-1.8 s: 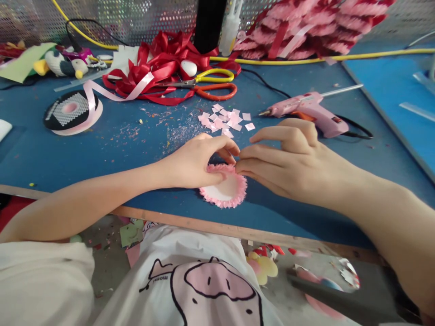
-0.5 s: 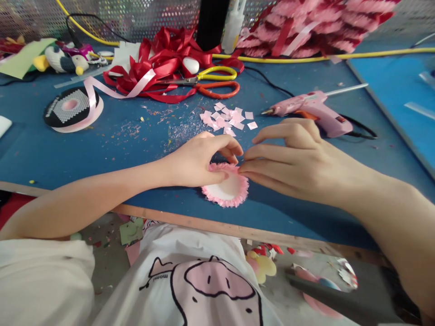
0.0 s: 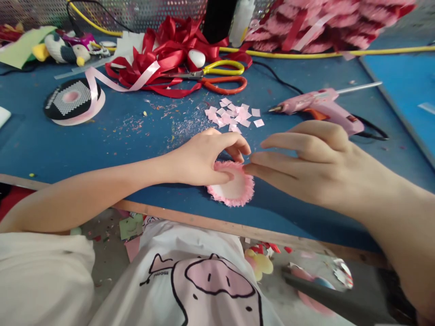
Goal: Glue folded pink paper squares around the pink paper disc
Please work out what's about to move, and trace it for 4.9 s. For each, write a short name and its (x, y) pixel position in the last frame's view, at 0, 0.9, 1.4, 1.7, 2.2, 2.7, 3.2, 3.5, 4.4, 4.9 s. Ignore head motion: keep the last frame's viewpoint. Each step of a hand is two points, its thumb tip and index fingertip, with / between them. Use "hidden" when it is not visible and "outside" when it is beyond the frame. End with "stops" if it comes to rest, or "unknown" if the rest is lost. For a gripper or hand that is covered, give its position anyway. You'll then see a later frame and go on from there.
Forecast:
left hand: (223, 174)/(245, 161) (223, 174)/(246, 161) (222, 174)/(245, 162) (224, 173)/(244, 160) (225, 173)/(245, 160) (235, 165)/(244, 155) (199, 112)/(211, 113) (203, 115)/(208, 110) (210, 109)/(211, 109) (211, 123)/(210, 116)
right hand: (256, 165)/(250, 176) (257, 171)/(248, 174) (257, 169)/(251, 174) (257, 173)/(250, 177) (252, 172)/(248, 178) (297, 116)/(278, 111) (338, 90)/(323, 81) (346, 89)/(315, 86) (280, 116)/(273, 121) (278, 117)/(270, 123)

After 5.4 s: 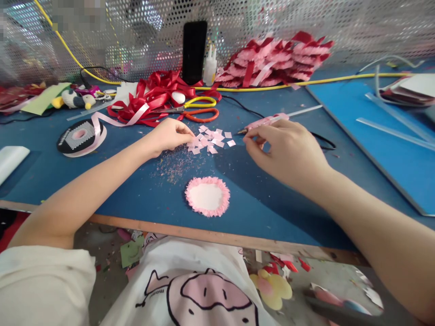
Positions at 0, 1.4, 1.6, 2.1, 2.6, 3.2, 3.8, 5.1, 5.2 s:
pink hot glue gun: (273, 120) (239, 133) (237, 135) (237, 134) (237, 132) (239, 132) (277, 123) (261, 127) (261, 127)
small pink paper square: (192, 143) (207, 166) (207, 167) (206, 166) (205, 166) (205, 166) (216, 160) (215, 167) (216, 169)
left hand: (194, 141)/(194, 143) (201, 163)/(202, 167) (203, 164)/(202, 167) (200, 164)/(203, 167) (200, 164)/(201, 167) (199, 166)/(201, 166) (213, 158)/(209, 161) (210, 169)/(207, 179) (214, 168)/(208, 180)
right hand: (249, 138)/(248, 144) (241, 151)/(260, 144) (240, 153)/(255, 146) (241, 151)/(248, 145) (242, 151)/(248, 144) (244, 145)/(245, 137) (271, 135)/(276, 127) (221, 163)/(220, 165) (221, 163)/(220, 164)

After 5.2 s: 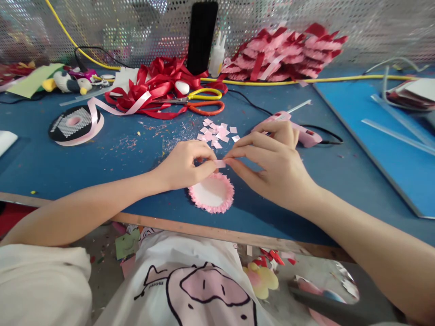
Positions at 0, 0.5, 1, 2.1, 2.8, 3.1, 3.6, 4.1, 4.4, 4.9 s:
small pink paper square: (220, 164) (222, 158) (224, 160) (230, 156) (233, 157) (232, 158) (228, 159) (223, 163) (223, 165) (228, 167)
left hand: (219, 163)/(212, 175) (220, 159)/(216, 171) (221, 160)/(219, 174) (218, 163)/(228, 160) (236, 162)/(232, 160) (236, 162)/(230, 163) (221, 161)/(224, 165) (215, 162)/(219, 166) (215, 165)/(217, 168) (227, 172)/(225, 171)
right hand: (226, 158)/(225, 159) (223, 160)/(223, 160) (224, 162)/(223, 161) (234, 154)/(227, 160) (234, 159)/(232, 165) (234, 159)/(233, 162) (228, 161)/(231, 160) (227, 164)/(225, 164) (223, 166)/(223, 166) (228, 166)/(229, 165)

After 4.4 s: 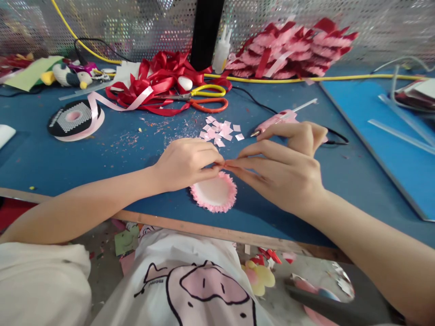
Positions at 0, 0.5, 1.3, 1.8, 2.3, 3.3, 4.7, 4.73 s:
small pink paper square: (226, 164) (231, 166) (229, 166) (231, 168) (228, 162) (231, 161) (223, 151) (222, 151)
left hand: (217, 164)/(220, 167) (230, 171)/(227, 169) (225, 173)/(222, 172) (225, 173)/(222, 172) (224, 167)/(215, 147) (229, 166)/(208, 145) (221, 154)/(202, 141) (220, 154)/(202, 140)
right hand: (226, 164)/(226, 164) (231, 164)/(233, 164) (226, 165)/(228, 163) (233, 159)/(233, 167) (229, 158)/(229, 162) (233, 158)/(232, 163) (223, 215)/(219, 196) (223, 213)/(218, 196)

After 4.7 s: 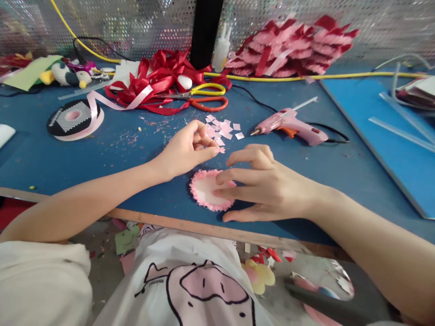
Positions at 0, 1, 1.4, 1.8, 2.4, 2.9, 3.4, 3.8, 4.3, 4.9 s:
pink hot glue gun: (287, 123) (281, 113) (278, 120) (270, 134) (266, 137) (273, 136) (285, 124) (292, 117) stops
small pink paper square: (222, 150) (214, 142) (217, 150) (220, 157) (220, 159) (220, 160) (222, 161) (226, 157) (231, 158) (229, 170)
left hand: (220, 153)/(201, 139) (217, 145)/(198, 140) (217, 154)/(204, 150) (213, 159)/(208, 156) (212, 158)/(207, 158) (213, 160)/(208, 159) (217, 163)/(205, 152) (223, 159)/(205, 150) (224, 161)/(206, 147) (210, 180)/(226, 160)
right hand: (223, 212)/(218, 195) (276, 131)/(291, 120) (263, 134)/(271, 118) (265, 133)/(262, 122) (270, 136)/(259, 123) (272, 136)/(261, 117) unknown

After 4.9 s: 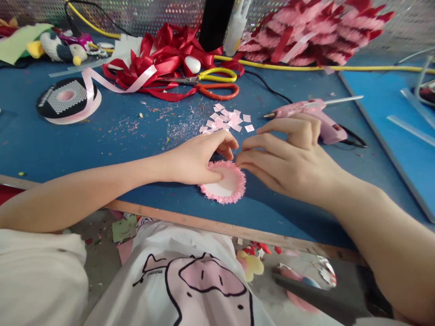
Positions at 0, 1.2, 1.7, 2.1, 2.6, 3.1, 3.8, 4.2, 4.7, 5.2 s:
small pink paper square: hidden hidden hidden hidden hidden (204, 131) (211, 129) (218, 135) (232, 147) (229, 150)
left hand: (214, 174)/(233, 152) (216, 175)/(236, 152) (216, 175)/(235, 152) (216, 175)/(235, 153) (219, 145)/(226, 143) (194, 127)/(208, 127) (210, 131)/(209, 130) (220, 138)/(219, 134) (232, 150)/(231, 146) (223, 146)/(219, 149)
right hand: (241, 159)/(239, 161) (245, 163)/(238, 162) (241, 169)/(234, 167) (245, 169)/(237, 169) (249, 153)/(244, 154) (254, 140)/(230, 136) (252, 143)/(229, 128) (240, 151)/(224, 149) (234, 146)/(233, 152) (232, 148)/(232, 155)

